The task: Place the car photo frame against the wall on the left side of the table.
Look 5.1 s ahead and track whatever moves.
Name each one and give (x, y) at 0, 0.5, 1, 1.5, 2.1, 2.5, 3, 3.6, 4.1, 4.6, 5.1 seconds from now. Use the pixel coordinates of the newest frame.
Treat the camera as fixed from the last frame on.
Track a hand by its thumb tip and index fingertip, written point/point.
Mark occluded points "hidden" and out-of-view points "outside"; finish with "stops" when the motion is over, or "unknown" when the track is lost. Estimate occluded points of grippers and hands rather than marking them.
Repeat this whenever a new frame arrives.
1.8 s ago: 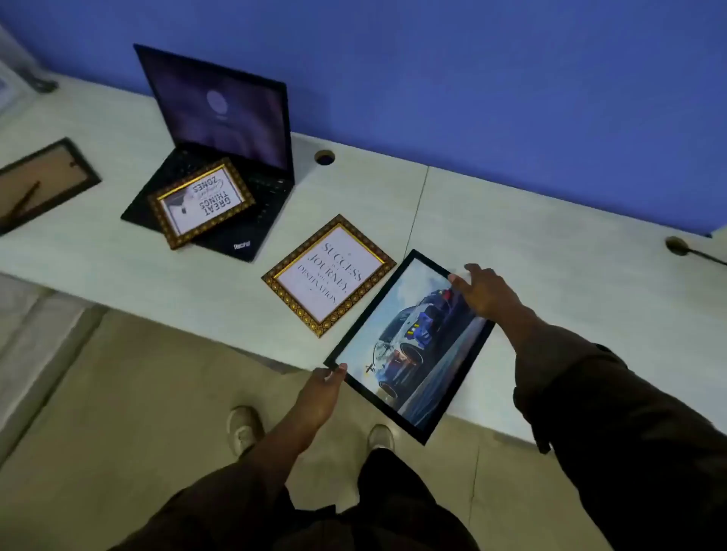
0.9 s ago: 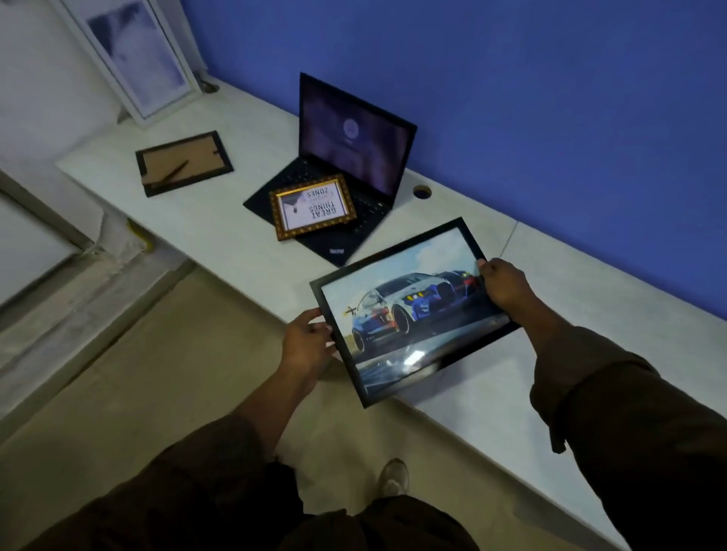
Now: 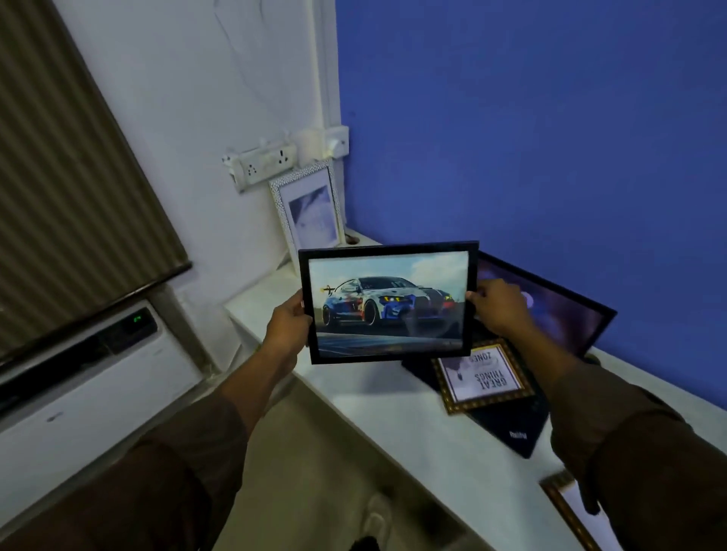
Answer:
black-framed car photo: (390, 302) (381, 230) (415, 221) (419, 240) (425, 245) (424, 243) (426, 240) (426, 243) (430, 245) (437, 244) (437, 244)
left hand: (310, 322)/(318, 287) (325, 237)/(329, 210) (362, 214)/(371, 196) (374, 221)/(384, 209) (384, 223)/(381, 217) (387, 219)/(382, 212) (359, 233)/(348, 228) (375, 226)/(369, 217) (387, 224)/(387, 212) (369, 232)/(359, 223) (291, 250)/(286, 249)
right hand: (469, 294)/(476, 307) (440, 224)/(449, 222) (461, 217)/(467, 224) (443, 240)/(448, 246) (444, 241)/(458, 247) (441, 240)/(467, 249) (411, 254)/(433, 258) (436, 250)/(464, 252) (446, 248)/(464, 251) (409, 254)/(431, 262) (352, 228)/(361, 222)

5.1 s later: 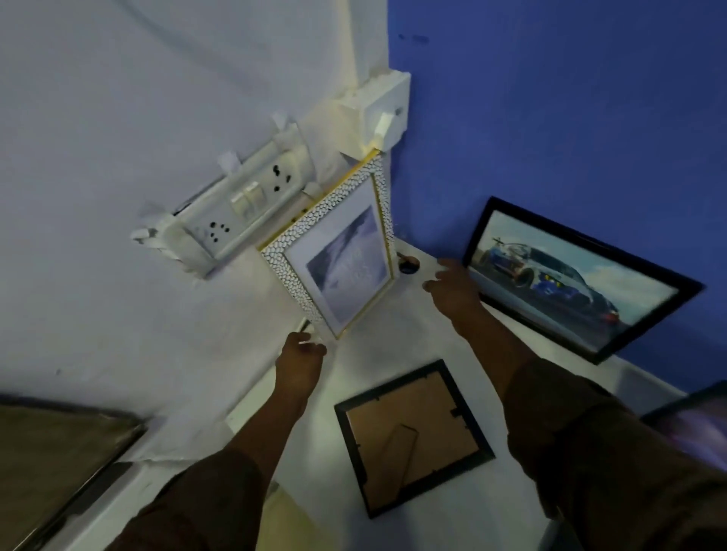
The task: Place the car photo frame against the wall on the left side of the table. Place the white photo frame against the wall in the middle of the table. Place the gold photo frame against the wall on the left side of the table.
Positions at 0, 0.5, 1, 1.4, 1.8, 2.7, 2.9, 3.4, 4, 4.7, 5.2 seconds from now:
white textured photo frame: (338, 252) (342, 254) (413, 304) (570, 487) outside outside hidden outside outside outside outside
left hand: (322, 347)/(312, 337) (319, 319)/(312, 336) (348, 347)/(349, 325) (553, 529)/(547, 526) outside unknown
right hand: (425, 285)/(438, 264) (396, 236)/(396, 240) (484, 322)/(476, 305) outside/(724, 547) outside unknown

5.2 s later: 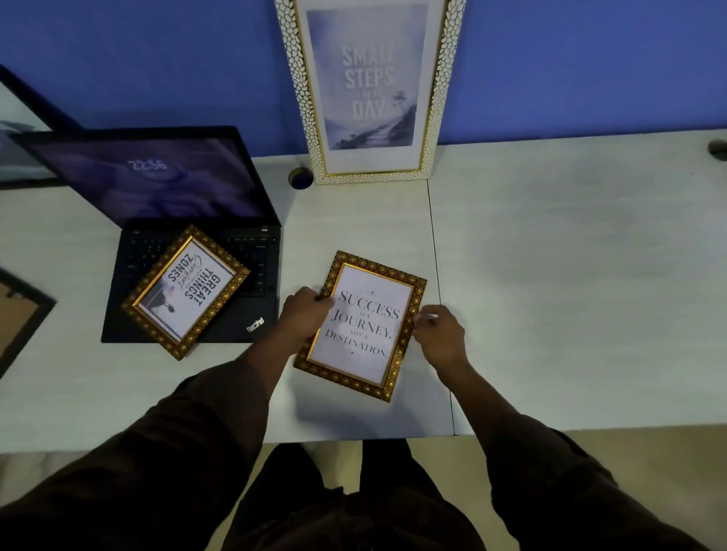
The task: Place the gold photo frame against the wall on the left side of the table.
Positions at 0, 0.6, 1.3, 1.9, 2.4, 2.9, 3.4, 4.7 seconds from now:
gold "Success is a Journey" photo frame: (362, 325) (281, 307) outside outside outside outside outside outside
dark "Stay Focused" photo frame: (18, 315) (18, 315) (18, 315) (18, 315) (18, 315) (18, 315) (18, 315) (12, 336)
left hand: (332, 297)/(326, 313) (203, 314)/(215, 318) outside outside outside outside outside outside
right hand: (420, 316)/(417, 315) (307, 285)/(310, 289) outside outside outside outside outside outside

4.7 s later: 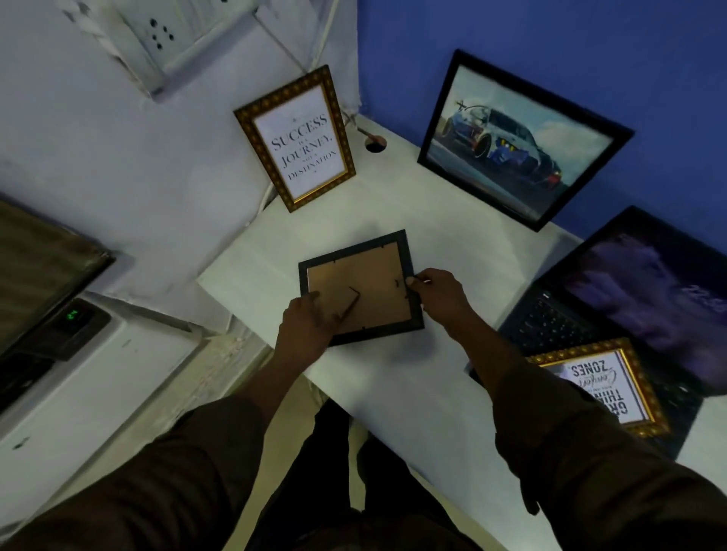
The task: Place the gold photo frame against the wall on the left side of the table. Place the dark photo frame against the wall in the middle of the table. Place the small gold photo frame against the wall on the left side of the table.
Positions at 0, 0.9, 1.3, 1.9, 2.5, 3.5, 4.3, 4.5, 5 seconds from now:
dark "Stay Focused" photo frame: (360, 289) (440, 400) outside outside outside outside stops
small gold "Great Things" photo frame: (596, 389) (596, 389) (596, 389) (596, 389) (596, 389) (596, 389) (596, 389) (593, 403) (563, 387)
left hand: (342, 311)/(318, 299) (398, 394)/(414, 385) (629, 535)/(645, 514) outside outside outside (716, 531)/(688, 505) (622, 473)/(594, 454) (583, 381)/(560, 374)
right hand: (409, 277)/(410, 285) (543, 407)/(528, 408) outside outside outside outside outside outside/(710, 494) (636, 439)/(625, 429)

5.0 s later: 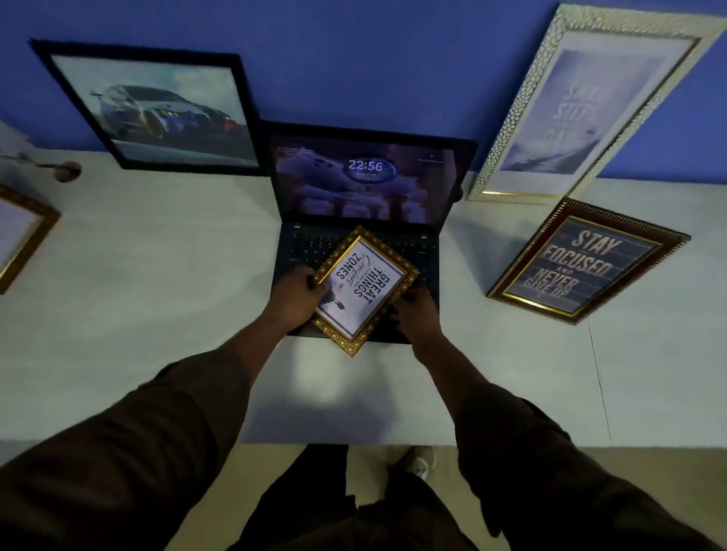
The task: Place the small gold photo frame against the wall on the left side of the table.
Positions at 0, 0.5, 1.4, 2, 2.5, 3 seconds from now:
small gold "Great Things" photo frame: (360, 289) (352, 291) (209, 343) (143, 311) (131, 271) (147, 259)
left hand: (329, 281)/(321, 285) (306, 286)/(303, 296) (101, 426)/(128, 419) outside/(72, 336) outside/(46, 266) (1, 261)/(37, 251)
right hand: (392, 298)/(393, 294) (380, 273)/(376, 268) (230, 304)/(242, 317) (152, 265)/(142, 283) (116, 217)/(111, 233) (130, 213)/(124, 219)

